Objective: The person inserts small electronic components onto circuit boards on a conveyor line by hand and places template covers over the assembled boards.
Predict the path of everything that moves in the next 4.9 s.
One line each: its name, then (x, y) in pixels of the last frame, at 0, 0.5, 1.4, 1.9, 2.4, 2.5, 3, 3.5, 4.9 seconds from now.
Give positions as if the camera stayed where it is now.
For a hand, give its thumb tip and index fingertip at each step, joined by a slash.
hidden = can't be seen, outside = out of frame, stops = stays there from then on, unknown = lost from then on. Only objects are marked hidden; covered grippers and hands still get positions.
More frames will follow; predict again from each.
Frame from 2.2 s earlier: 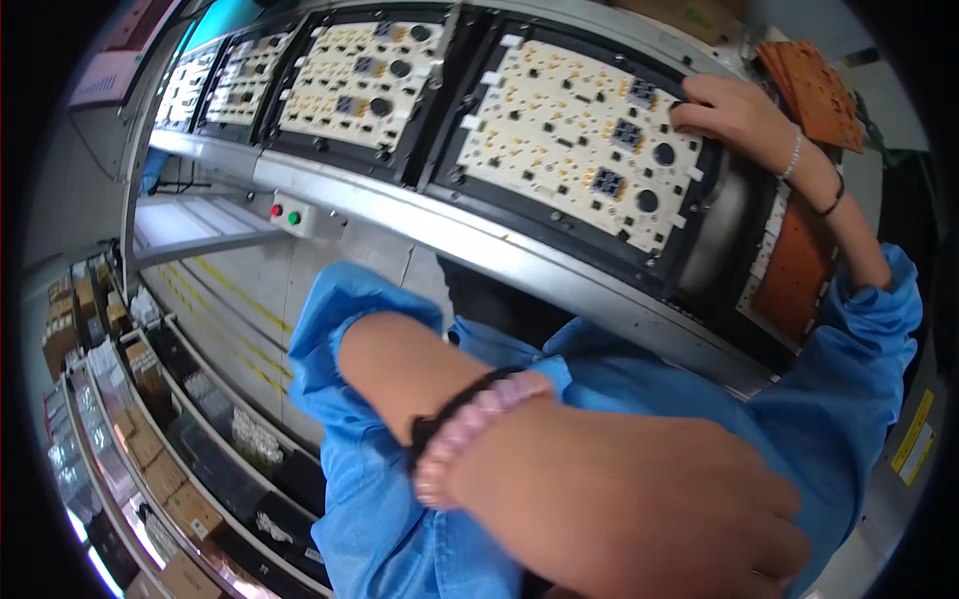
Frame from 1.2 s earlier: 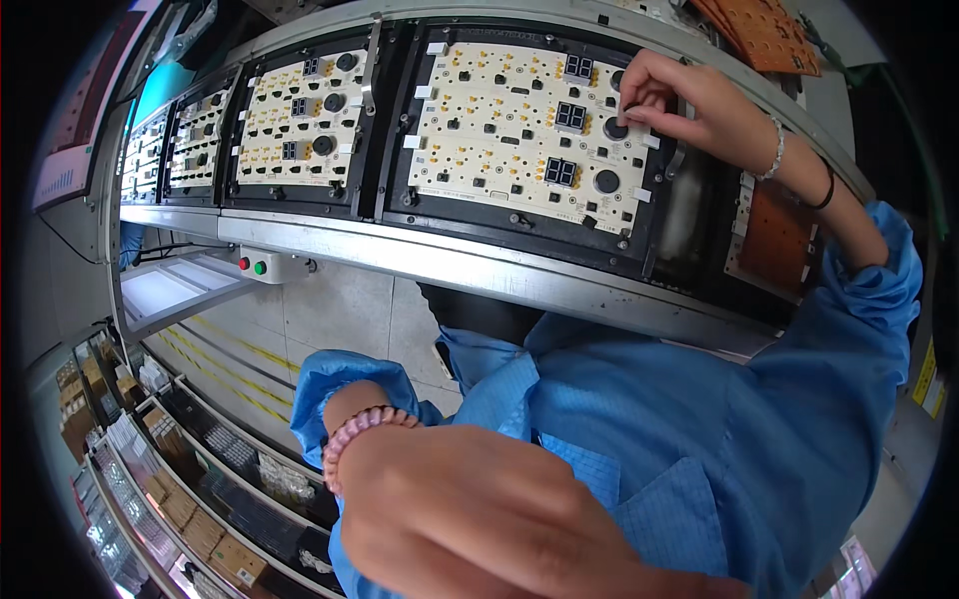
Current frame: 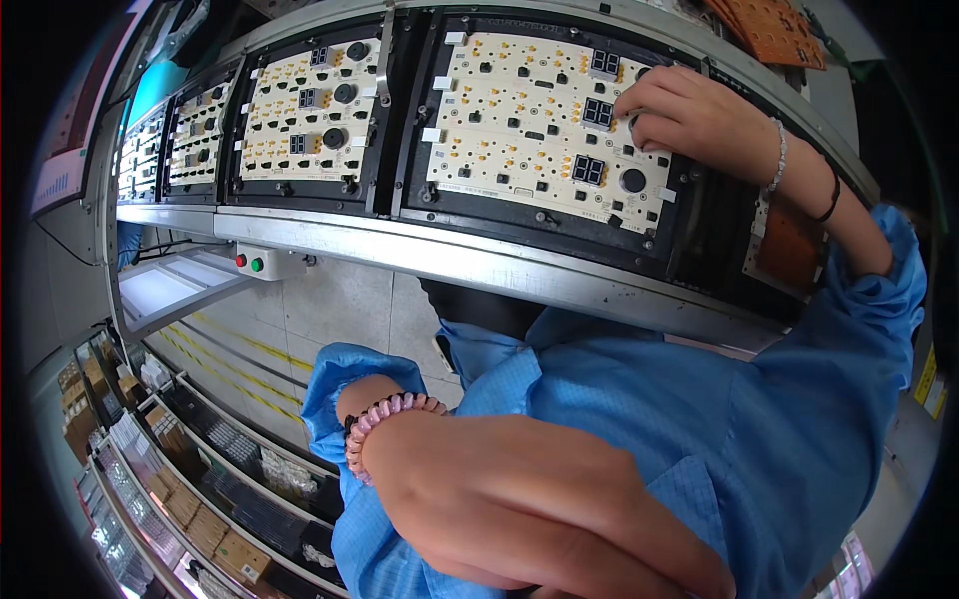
left hand: (544, 585)/(589, 595) (595, 571)/(643, 583) (471, 250)/(509, 246) (457, 244)/(493, 238) unknown
right hand: (651, 145)/(652, 133) (653, 141)/(653, 132) (657, 162)/(655, 149) (645, 221)/(639, 213) (676, 199)/(672, 201) (674, 196)/(672, 199) (670, 193)/(658, 189) (730, 134)/(686, 86) (682, 172)/(639, 120)

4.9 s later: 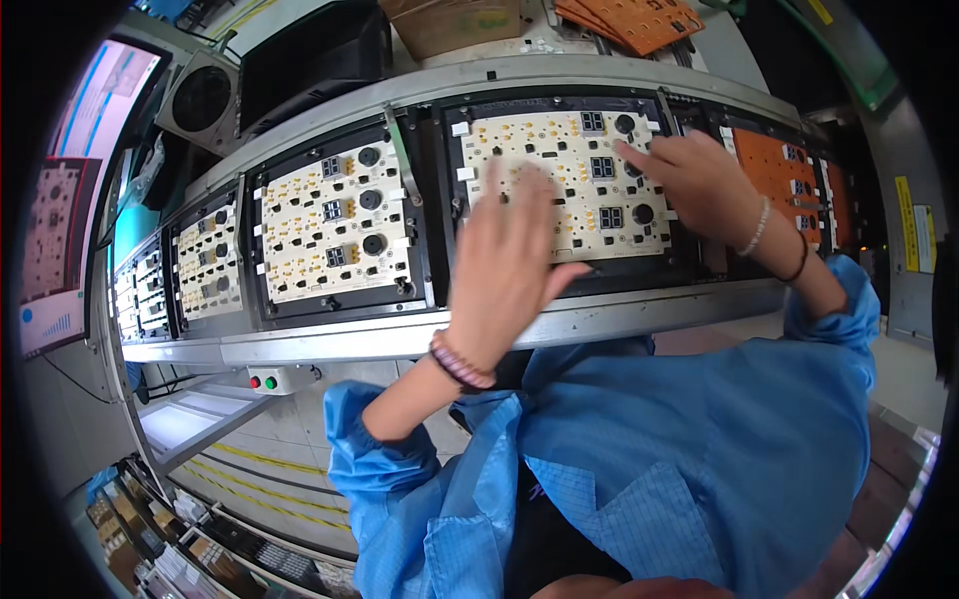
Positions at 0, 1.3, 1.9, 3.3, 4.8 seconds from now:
orange perforated template cover: (644, 18) outside (584, 155) (576, 171) (577, 184)
left hand: (578, 264)/(541, 187) outside (635, 570)/(699, 538) (565, 302)/(561, 230) (335, 167)/(338, 154)
right hand: (669, 191)/(625, 160) (681, 6)/outside (618, 85)/(609, 81) (650, 85)/(653, 75) (418, 100)/(400, 97)

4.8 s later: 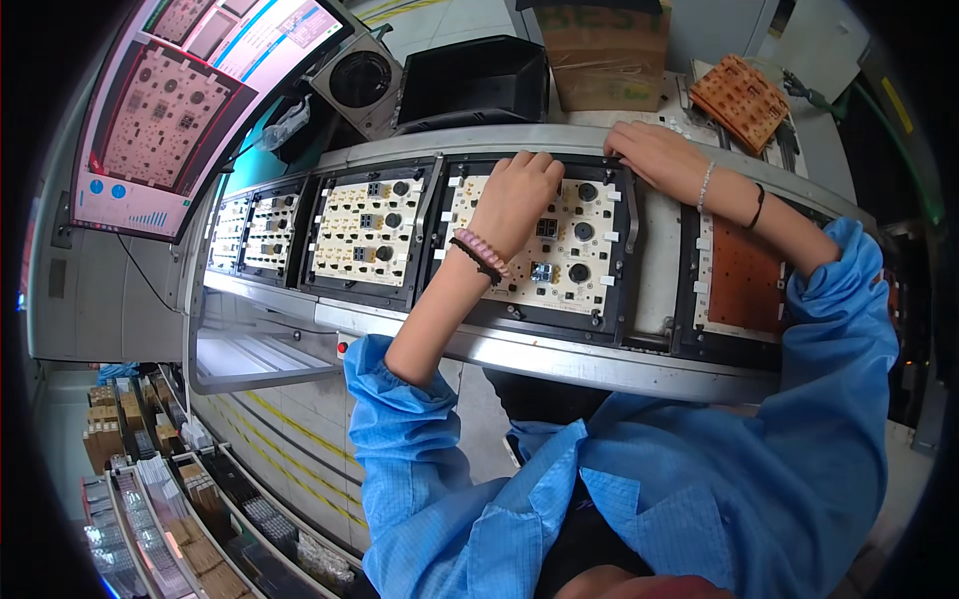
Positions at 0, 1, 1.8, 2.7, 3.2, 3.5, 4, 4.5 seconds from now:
left hand: (543, 191)/(551, 180) (549, 225)/(553, 196) (537, 283)/(544, 258) (484, 224)/(461, 178) (476, 252)/(455, 208) (472, 305)/(449, 250) (450, 283)/(447, 255) (449, 286)/(452, 261)
right hand: (629, 159)/(616, 151) (648, 217)/(613, 202) (638, 273)/(619, 260) (642, 152)/(634, 141) (563, 97)/(552, 91) (495, 101)/(486, 94) (480, 108)/(475, 112) (461, 92)/(457, 89)

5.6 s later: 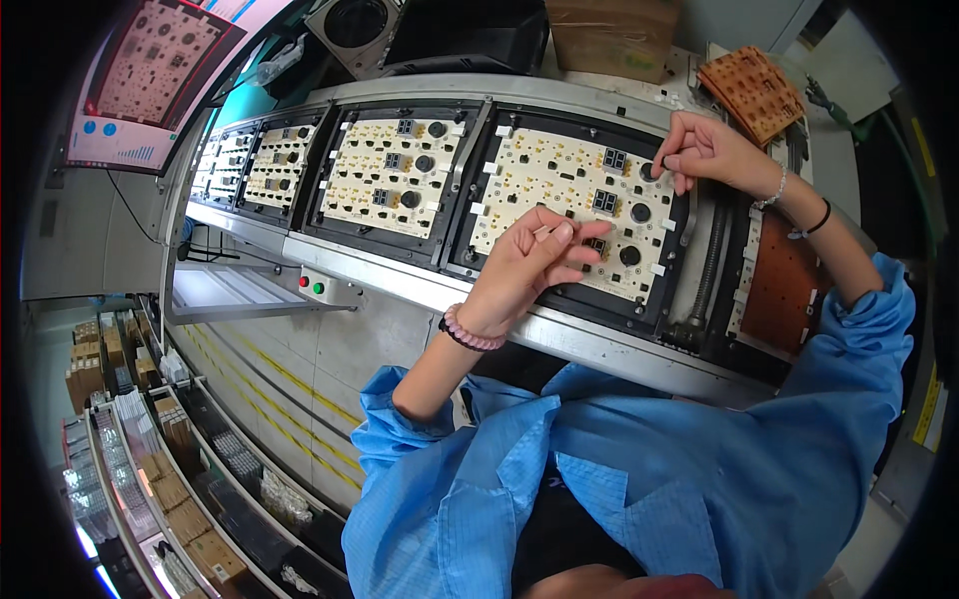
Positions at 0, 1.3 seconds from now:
left hand: (562, 224)/(578, 223) (538, 239)/(547, 231)
right hand: (666, 159)/(667, 157) (641, 268)/(630, 245)

